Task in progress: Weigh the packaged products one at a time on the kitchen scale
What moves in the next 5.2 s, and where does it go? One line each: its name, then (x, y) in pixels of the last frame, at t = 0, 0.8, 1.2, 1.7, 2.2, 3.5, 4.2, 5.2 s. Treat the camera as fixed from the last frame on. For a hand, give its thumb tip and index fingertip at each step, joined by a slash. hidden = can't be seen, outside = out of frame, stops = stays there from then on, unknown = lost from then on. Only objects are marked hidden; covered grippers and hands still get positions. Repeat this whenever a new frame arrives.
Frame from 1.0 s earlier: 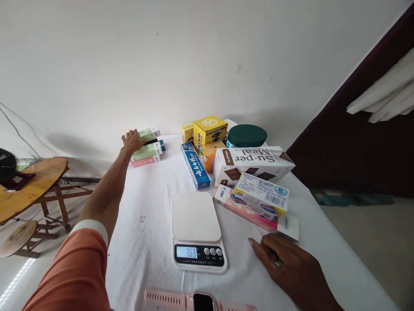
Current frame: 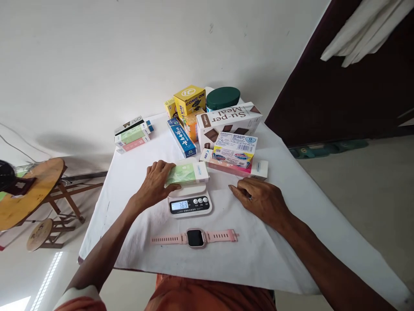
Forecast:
light green toothpaste box: (185, 174) (184, 178) (179, 161) (183, 135) (179, 132) stops
black and white R&O toothpaste box: (129, 126) (129, 126) (129, 126) (129, 126) (129, 126) (129, 126) (129, 126) (186, 176)
left hand: (180, 185)/(177, 168) (175, 188)/(180, 167) (161, 160)/(176, 151) (169, 132)/(183, 121) (141, 135)/(138, 121) (134, 151)/(125, 144) (125, 137)/(118, 128) (174, 186)/(176, 174)
right hand: (232, 185)/(245, 199) (230, 185)/(241, 197) (231, 184)/(235, 193) (229, 186)/(235, 194) (231, 186)/(239, 197) stops

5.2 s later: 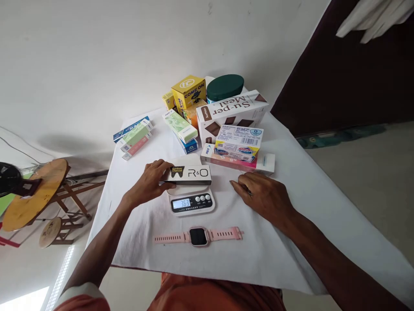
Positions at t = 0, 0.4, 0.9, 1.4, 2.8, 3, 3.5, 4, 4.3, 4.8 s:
black and white R&O toothpaste box: (187, 175) (187, 176) (191, 165) (183, 125) (189, 126) stops
light green toothpaste box with white ends: (135, 133) (135, 133) (135, 133) (135, 133) (180, 172) (185, 174) (186, 174) (229, 131) (247, 122) (243, 124)
left hand: (174, 184)/(176, 173) (176, 180)/(173, 154) (179, 173)/(184, 161) (170, 123)/(186, 112) (172, 186)/(170, 168) (175, 186)/(175, 166) (178, 185)/(179, 163) (213, 147)/(217, 124) (236, 138)/(238, 116) (139, 128)/(135, 122)
right hand: (234, 179)/(245, 193) (234, 181)/(242, 192) (236, 180)/(240, 190) (235, 181)/(240, 189) (235, 181)/(243, 192) (235, 181)/(242, 192) (235, 180)/(242, 191) (235, 180)/(237, 187) (235, 180)/(237, 187) (237, 181)/(243, 191)

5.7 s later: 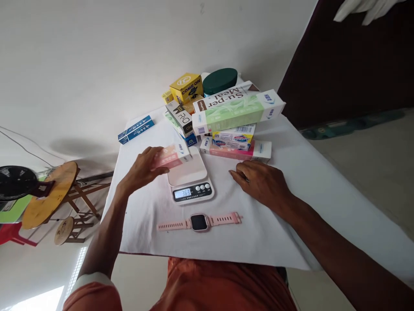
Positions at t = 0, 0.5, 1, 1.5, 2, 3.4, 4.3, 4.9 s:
pink toothpaste box: (169, 157) (183, 168) (177, 161) (221, 88) (218, 93) stops
blue toothpaste box: (136, 130) (136, 130) (136, 130) (136, 130) (136, 130) (163, 155) (191, 165) (157, 88)
left hand: (166, 168)/(163, 151) (180, 173)/(177, 150) (175, 172)/(172, 154) (221, 97)/(211, 90) (204, 89)/(198, 82) (154, 166)/(153, 152) (180, 176)/(181, 152) (154, 97)/(148, 90)

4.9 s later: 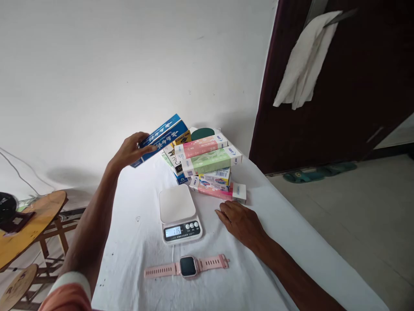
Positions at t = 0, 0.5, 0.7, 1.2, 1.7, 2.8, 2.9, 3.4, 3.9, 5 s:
light green toothpaste box with white ends: (212, 161) (212, 161) (212, 161) (212, 161) (215, 159) (179, 202) (179, 204) (180, 202) (138, 174) (137, 173)
blue toothpaste box: (158, 140) (193, 131) (193, 131) (192, 134) (190, 137) stops
left hand: (156, 147)/(152, 140) (190, 137)/(185, 131) (190, 139)/(185, 129) (184, 141)/(179, 133) (216, 179)/(208, 158) (171, 216)/(171, 197) (171, 217)/(169, 192) (171, 215)/(171, 199) (135, 182)/(133, 174) (198, 156)/(197, 145)

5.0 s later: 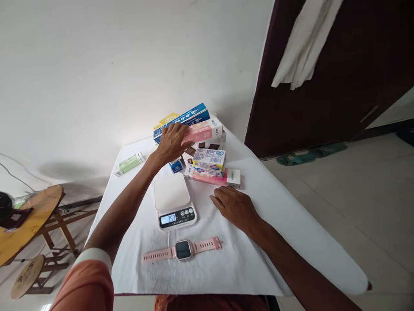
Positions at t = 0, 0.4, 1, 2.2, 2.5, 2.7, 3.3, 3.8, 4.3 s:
pink toothpaste box: (198, 133) (199, 131) (172, 190) (142, 176) (128, 158) (130, 159) (129, 156) (125, 160) (125, 160)
left hand: (192, 143)/(190, 131) (196, 141)/(195, 127) (171, 200)/(169, 184) (140, 182)/(139, 171) (127, 163)/(125, 157) (130, 163)/(129, 157) (132, 167)/(130, 157) (176, 131)/(173, 120) (176, 133)/(175, 122)

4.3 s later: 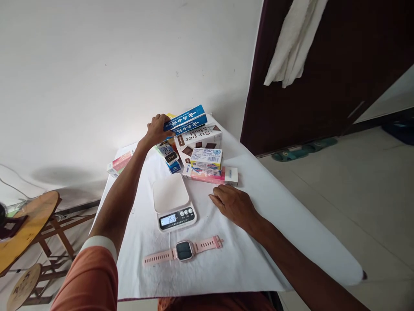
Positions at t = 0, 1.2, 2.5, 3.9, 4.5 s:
blue toothpaste box: (182, 123) (172, 194) (122, 154) (116, 157) (116, 157)
yellow and white soap box: (206, 158) (206, 158) (206, 158) (204, 154) (169, 189)
left hand: (173, 134)/(171, 123) (161, 203)/(162, 177) (118, 160)/(119, 153) (205, 167)/(206, 147) (171, 201)/(169, 184)

